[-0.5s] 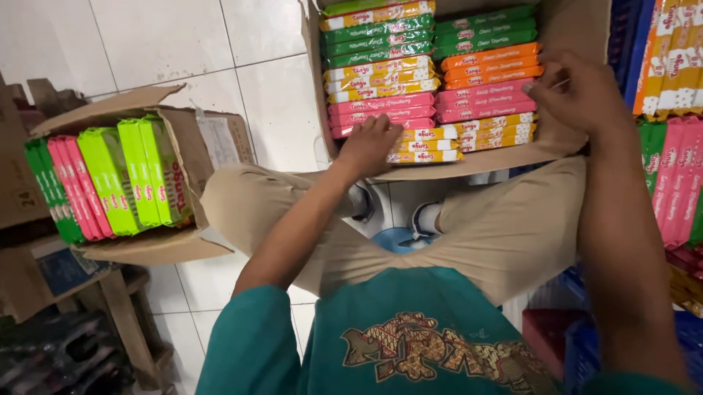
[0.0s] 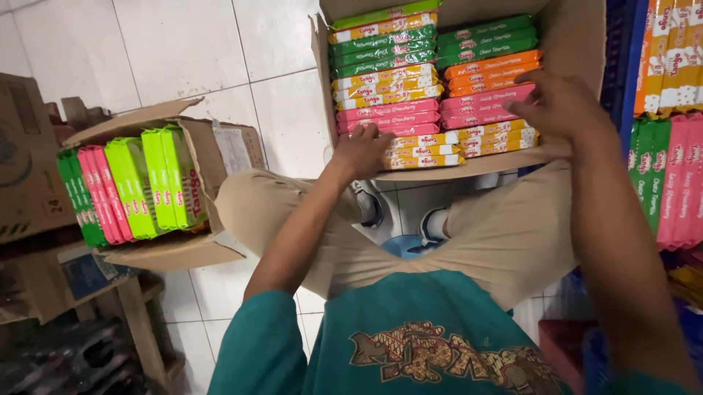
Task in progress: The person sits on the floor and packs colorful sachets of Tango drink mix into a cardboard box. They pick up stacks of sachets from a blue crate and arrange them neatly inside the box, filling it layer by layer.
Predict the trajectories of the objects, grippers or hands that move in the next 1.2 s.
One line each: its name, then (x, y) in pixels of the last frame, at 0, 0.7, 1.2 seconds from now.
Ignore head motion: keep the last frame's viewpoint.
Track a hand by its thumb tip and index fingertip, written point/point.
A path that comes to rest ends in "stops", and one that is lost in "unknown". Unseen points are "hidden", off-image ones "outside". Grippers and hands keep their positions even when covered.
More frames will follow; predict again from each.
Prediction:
stack of yellow-and-white Tango sachets: (417, 151) (399, 154) (403, 150)
left hand: (382, 163)/(392, 136) (367, 136)/(368, 136) (414, 143)/(426, 104)
right hand: (509, 105)/(517, 81) (430, 156)/(444, 142) (425, 151)/(444, 135)

